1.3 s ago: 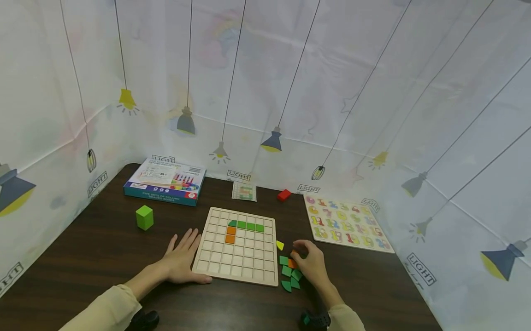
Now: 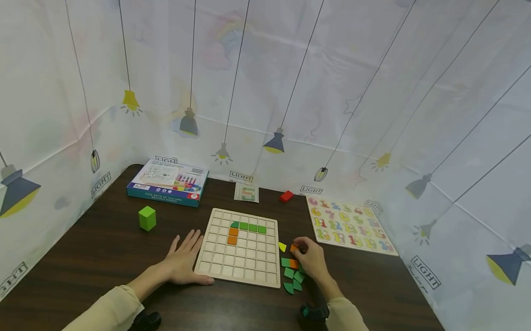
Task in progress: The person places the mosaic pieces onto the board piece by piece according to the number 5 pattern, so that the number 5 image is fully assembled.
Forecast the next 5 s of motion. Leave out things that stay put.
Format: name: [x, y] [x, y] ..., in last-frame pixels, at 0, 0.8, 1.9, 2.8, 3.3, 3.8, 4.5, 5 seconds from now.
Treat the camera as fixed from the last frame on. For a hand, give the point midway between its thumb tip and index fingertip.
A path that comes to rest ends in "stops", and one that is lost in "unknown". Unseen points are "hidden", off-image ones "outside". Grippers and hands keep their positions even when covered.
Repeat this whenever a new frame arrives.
orange square tile: [294, 248] [268, 241] [243, 241] stops
right hand: [301, 243] [276, 235] [252, 235] [253, 237] [274, 236] [298, 241] [301, 256] [302, 253]

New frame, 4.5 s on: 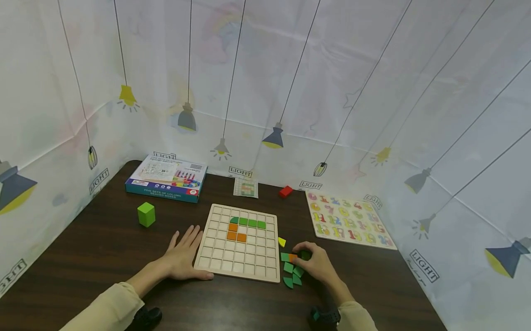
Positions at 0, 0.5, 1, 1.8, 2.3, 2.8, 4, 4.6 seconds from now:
orange square tile: [293, 257] [293, 253] [293, 247] [266, 240] [254, 238] stops
right hand: [300, 251] [301, 248] [301, 242] [275, 234] [263, 234] [261, 234] [292, 232] [291, 237]

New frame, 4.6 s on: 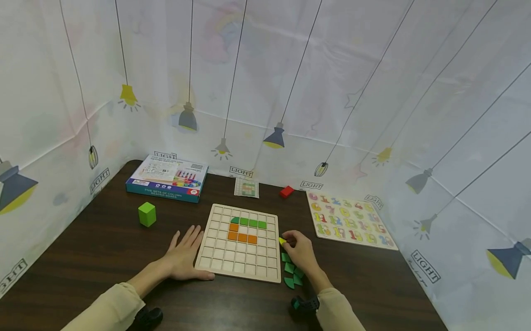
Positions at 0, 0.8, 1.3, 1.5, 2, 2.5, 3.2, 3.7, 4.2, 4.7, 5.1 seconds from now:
yellow quarter-circle tile: [282, 241] [282, 242] [284, 240] [284, 239] [284, 238] [266, 237] [262, 240] stops
right hand: [292, 237] [291, 236] [293, 236] [292, 236] [291, 233] [275, 232] [269, 234] [270, 234] [288, 234] [302, 245] [312, 250]

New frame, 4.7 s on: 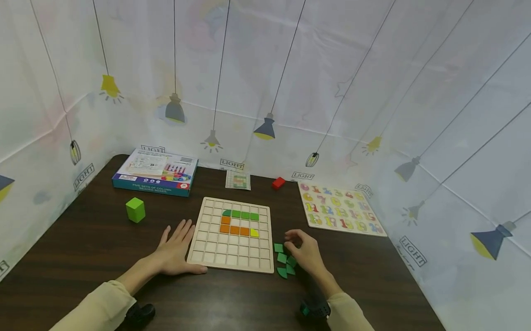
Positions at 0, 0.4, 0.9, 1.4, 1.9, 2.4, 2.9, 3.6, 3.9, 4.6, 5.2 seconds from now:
green square tile: [296, 253] [296, 253] [296, 253] [295, 251] [291, 246] [270, 242] [258, 242] stops
right hand: [294, 236] [304, 241] [307, 246] [305, 246] [300, 241] [280, 237] [268, 236] [265, 236] [267, 235] [287, 233] [291, 238]

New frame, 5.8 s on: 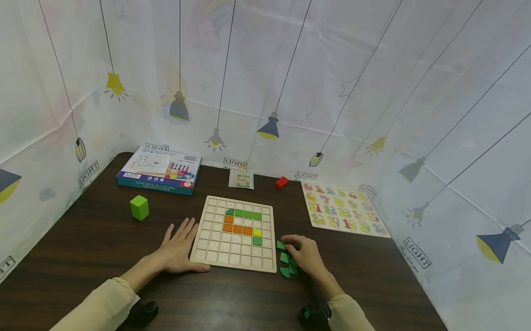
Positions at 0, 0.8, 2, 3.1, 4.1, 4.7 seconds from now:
green square tile: [281, 246] [283, 241] [259, 249] stops
right hand: [292, 239] [292, 237] [269, 244] [268, 245] [275, 241] [295, 239]

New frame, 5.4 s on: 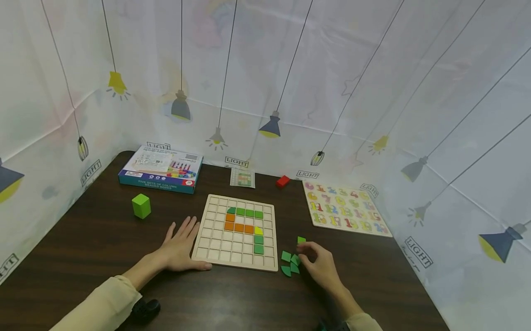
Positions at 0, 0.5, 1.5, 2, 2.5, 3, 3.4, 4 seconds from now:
green quarter-circle tile: [295, 268] [295, 268] [296, 267] [296, 265] [283, 261] [266, 257] [261, 257] [258, 257]
right hand: [307, 248] [306, 258] [304, 260] [300, 262] [289, 255] [271, 254] [267, 254] [265, 254]

